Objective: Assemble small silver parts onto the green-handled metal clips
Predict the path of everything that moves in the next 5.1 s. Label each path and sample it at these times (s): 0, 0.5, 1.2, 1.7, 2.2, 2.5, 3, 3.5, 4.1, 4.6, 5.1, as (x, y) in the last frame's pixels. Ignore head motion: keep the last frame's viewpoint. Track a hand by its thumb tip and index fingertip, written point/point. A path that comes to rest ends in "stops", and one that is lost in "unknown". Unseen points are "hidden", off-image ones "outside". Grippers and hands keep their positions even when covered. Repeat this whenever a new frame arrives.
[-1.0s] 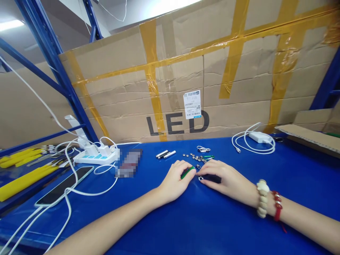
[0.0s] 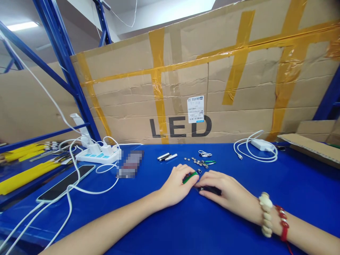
right hand: (201, 191)/(193, 188) (200, 192)/(202, 191) (201, 187)/(200, 185) (200, 190)/(200, 188) (201, 190)/(199, 188) (199, 197)/(202, 193) (199, 198)/(204, 196) (199, 190)/(201, 190) (201, 188)/(202, 188) stops

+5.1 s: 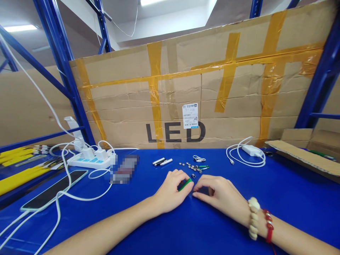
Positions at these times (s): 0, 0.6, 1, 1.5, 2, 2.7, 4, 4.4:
right hand: (195, 192)/(194, 195) (196, 190)/(195, 193) (197, 190)/(194, 192) (197, 188)/(192, 190) (200, 185)/(191, 187) (196, 192)/(195, 191) (196, 191)/(196, 194) (198, 184)/(197, 186)

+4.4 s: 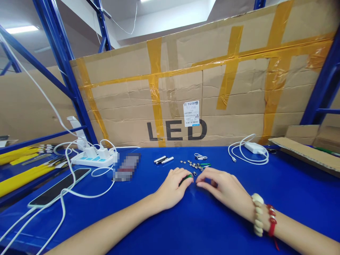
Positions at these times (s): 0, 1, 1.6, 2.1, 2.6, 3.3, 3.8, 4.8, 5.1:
green-handled metal clip: (188, 178) (195, 191) (195, 190) (195, 189) (193, 183) (193, 184) (192, 187) (191, 187) (191, 191)
small silver part: hidden (202, 190) (201, 189) (200, 189) (198, 183) (199, 185) (199, 187) (200, 188) (201, 192)
left hand: (192, 178)/(193, 184) (198, 194)/(200, 194) (197, 193)/(200, 192) (196, 192)/(200, 190) (194, 185)/(200, 182) (195, 186)/(201, 188) (194, 188)/(201, 189) (196, 191)/(201, 187) (197, 194)/(197, 190)
right hand: (199, 181)/(198, 184) (201, 192)/(203, 190) (200, 188)/(206, 200) (198, 191)/(204, 204) (197, 186)/(202, 189) (202, 184)/(200, 184) (200, 186)/(202, 188) (198, 188)/(202, 193) (199, 191)/(200, 195)

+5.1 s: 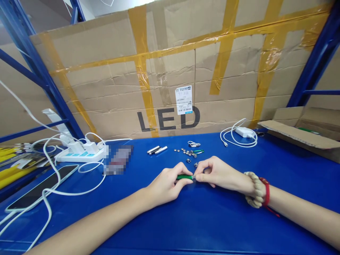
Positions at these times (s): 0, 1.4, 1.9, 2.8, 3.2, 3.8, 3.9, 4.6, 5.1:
green-handled metal clip: (185, 178) (184, 172) stops
small silver part: (194, 178) (193, 170) stops
left hand: (190, 180)/(191, 177) (188, 174)/(192, 170) (187, 173)/(191, 168) (188, 173)/(191, 167) (187, 173)/(191, 167) (188, 173)/(192, 167) (188, 175)/(192, 168) (188, 173)/(192, 170) (190, 173)/(196, 172)
right hand: (192, 177)/(194, 180) (192, 170)/(199, 178) (192, 166)/(196, 176) (191, 167)/(197, 176) (191, 167)/(196, 175) (191, 170)/(196, 176) (191, 168)/(195, 175) (191, 170)/(195, 176) (190, 171)/(197, 174)

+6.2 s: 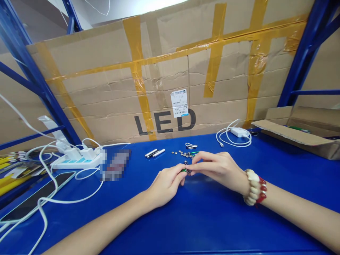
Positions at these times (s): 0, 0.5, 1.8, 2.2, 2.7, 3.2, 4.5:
right hand: (196, 168)/(187, 168) (194, 171)/(186, 171) (193, 173)/(187, 173) (192, 172)/(189, 173) (193, 174)/(188, 172) (193, 174)/(190, 174) (192, 177)/(192, 177)

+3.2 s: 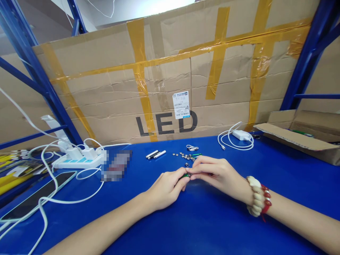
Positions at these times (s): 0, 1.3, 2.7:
green-handled metal clip: (186, 176) (187, 177) (176, 165)
small silver part: hidden (191, 177) (189, 167)
left hand: (187, 178)/(188, 183) (187, 179)/(189, 185) (179, 166)/(182, 165)
right hand: (194, 177)/(192, 177) (194, 180)/(193, 180) (191, 172)/(190, 169)

